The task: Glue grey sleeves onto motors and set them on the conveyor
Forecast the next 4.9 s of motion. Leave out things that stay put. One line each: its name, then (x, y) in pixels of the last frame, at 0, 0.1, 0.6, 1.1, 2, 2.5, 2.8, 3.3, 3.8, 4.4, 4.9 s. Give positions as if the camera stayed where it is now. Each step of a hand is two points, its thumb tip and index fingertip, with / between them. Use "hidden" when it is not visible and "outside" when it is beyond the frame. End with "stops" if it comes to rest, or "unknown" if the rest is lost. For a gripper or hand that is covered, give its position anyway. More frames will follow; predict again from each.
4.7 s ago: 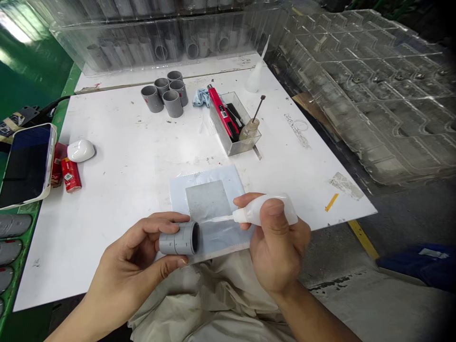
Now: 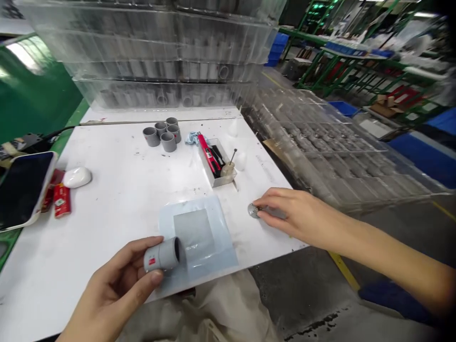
grey plastic sleeve: (164, 256) (163, 257) (165, 260) (163, 260) (163, 258) (170, 242) (181, 247) (182, 244) stops
small motor with grey cap: (254, 210) (253, 211) (191, 255) (185, 258) (184, 256) (183, 250) (182, 246) stops
thin metal applicator rod: (232, 159) (232, 159) (232, 159) (232, 159) (232, 159) (232, 159) (232, 159) (236, 155) (262, 168) (180, 230) (184, 226)
left hand: (163, 262)/(158, 241) (164, 261)/(163, 241) (160, 261)/(163, 243) (161, 261)/(164, 244) (162, 261)/(164, 242) (172, 249)/(165, 227) (181, 257)/(182, 232) (179, 252)/(181, 233) (178, 256)/(180, 233) (181, 252)/(180, 230) (181, 252)/(179, 229)
right hand: (259, 211)/(251, 206) (258, 210)/(253, 207) (199, 262)/(194, 250) (195, 263)/(187, 250) (191, 257)/(190, 254) (178, 290)/(178, 248) (224, 218)/(217, 211) (232, 155)/(234, 158) (265, 166)/(261, 156) (190, 231)/(182, 229) (198, 230)/(189, 227)

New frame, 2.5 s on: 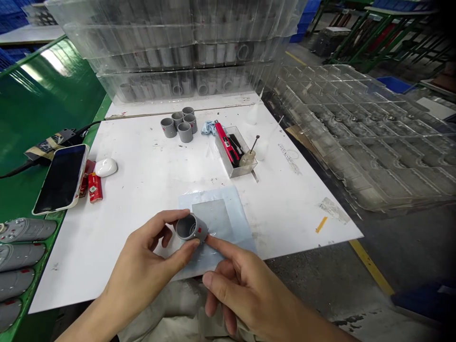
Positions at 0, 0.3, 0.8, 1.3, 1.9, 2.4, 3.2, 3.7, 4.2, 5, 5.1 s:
grey plastic sleeve: (191, 229) (202, 235) (199, 232) (196, 232) (197, 228) (197, 229) (201, 247) stops
small motor with grey cap: (204, 237) (203, 234) (199, 233) (195, 232) (197, 231) (198, 230) hidden hidden hidden hidden hidden
thin metal applicator rod: (254, 145) (254, 145) (259, 142) (298, 151) (203, 218) (207, 214) (268, 136) (225, 239) (222, 234) (296, 160) (292, 147)
left hand: (194, 236)/(186, 215) (203, 244)/(202, 220) (200, 240)/(202, 221) (199, 243)/(201, 221) (202, 240)/(201, 219) (202, 240)/(200, 218) (203, 251)/(212, 230) (204, 252)/(213, 230) (206, 255)/(220, 230) (204, 251)/(218, 229) (204, 250)/(217, 229)
right hand: (201, 274)/(198, 236) (246, 209)/(238, 202) (255, 142)/(256, 146) (303, 150)/(297, 139) (213, 219)/(205, 217) (221, 219)/(213, 215) (281, 127)/(280, 128) (232, 238)/(226, 238) (226, 234)/(222, 234) (315, 151)/(314, 145) (305, 139)/(307, 134)

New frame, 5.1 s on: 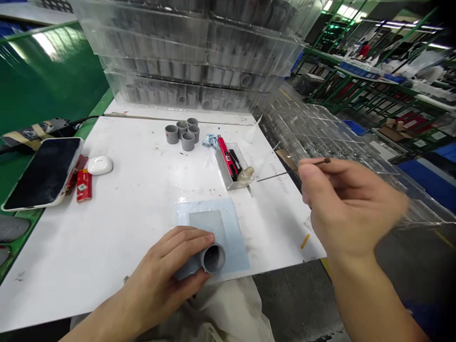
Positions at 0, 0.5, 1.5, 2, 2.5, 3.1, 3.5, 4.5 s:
grey plastic sleeve: (207, 259) (196, 244) outside outside hidden hidden hidden hidden
white glue bottle: (261, 168) (261, 168) (261, 168) (261, 168) (261, 168) (261, 168) (261, 168) (273, 164)
small motor with grey cap: hidden (200, 246) outside outside hidden hidden hidden hidden
thin metal applicator rod: (292, 171) (252, 163) stops
grey plastic sleeve: (188, 141) (188, 141) (188, 141) (188, 141) (188, 141) (185, 148) (167, 203) (184, 234)
left hand: (201, 261)/(219, 239) (194, 254)/(199, 221) outside outside (69, 270)/(70, 279) (202, 130)/(196, 122) (187, 170)/(184, 162) (178, 240)/(169, 219)
right hand: (304, 166)/(305, 162) (257, 175)/(257, 168) unknown

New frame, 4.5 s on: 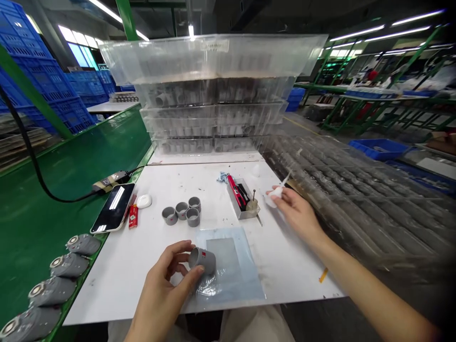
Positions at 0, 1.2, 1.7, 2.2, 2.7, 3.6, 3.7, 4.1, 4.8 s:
white glue bottle: (274, 197) (262, 278) (258, 273) (260, 273) (258, 271) (259, 270) (260, 271) (268, 276) (261, 280)
grey plastic sleeve: (202, 260) (195, 277) stops
left hand: (197, 260)/(190, 244) (202, 277)/(194, 259) (202, 281)/(194, 260) (201, 282)/(191, 261) (198, 285)/(192, 267) (199, 283)/(194, 267) (200, 283)/(194, 267) (200, 282)/(191, 276) (201, 280)/(195, 260)
right hand: (271, 196)/(268, 190) (263, 273)/(239, 269) (255, 268)/(237, 266) (261, 270)/(242, 264) (258, 267)/(240, 261) (259, 263)/(242, 262) (259, 263)/(242, 264) (266, 270)/(250, 265) (246, 274)/(246, 259)

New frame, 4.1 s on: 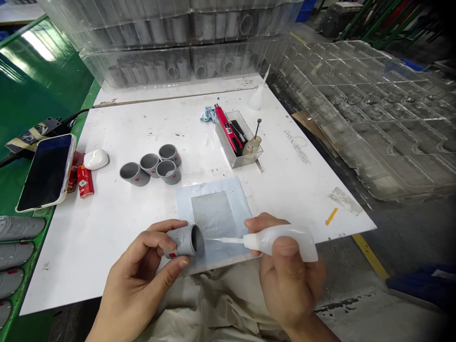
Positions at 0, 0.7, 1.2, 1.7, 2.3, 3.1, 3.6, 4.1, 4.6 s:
white glue bottle: (281, 241) (269, 245) (265, 237) (265, 236) (267, 237) (275, 240) (272, 238) (270, 237) (269, 237)
left hand: (185, 251)/(172, 246) (186, 247)/(179, 222) (189, 248)/(185, 225) (190, 250)/(186, 226) (188, 250)/(184, 225) (187, 254)/(189, 229) stops
right hand: (279, 235)/(252, 228) (246, 239)/(247, 223) (261, 233)/(244, 222) (259, 233)/(244, 222) (265, 232)/(246, 226) (272, 239)/(255, 226) unknown

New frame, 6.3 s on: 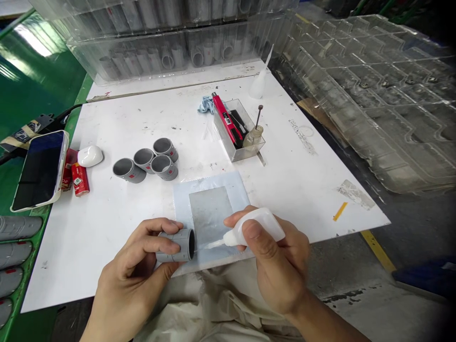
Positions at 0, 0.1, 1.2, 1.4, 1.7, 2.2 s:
white glue bottle: (255, 228) (255, 228) (253, 224) (253, 223) (255, 220) (266, 227)
left hand: (174, 253)/(175, 255) (175, 252)/(175, 255) (176, 253)/(176, 253) (176, 255)/(175, 254) (179, 256)/(177, 253) (178, 250)/(176, 227)
right hand: (245, 221)/(230, 230) (244, 221)/(229, 232) (245, 217)/(229, 229) (245, 216)/(229, 226) (248, 214)/(231, 218) (262, 215)/(239, 222)

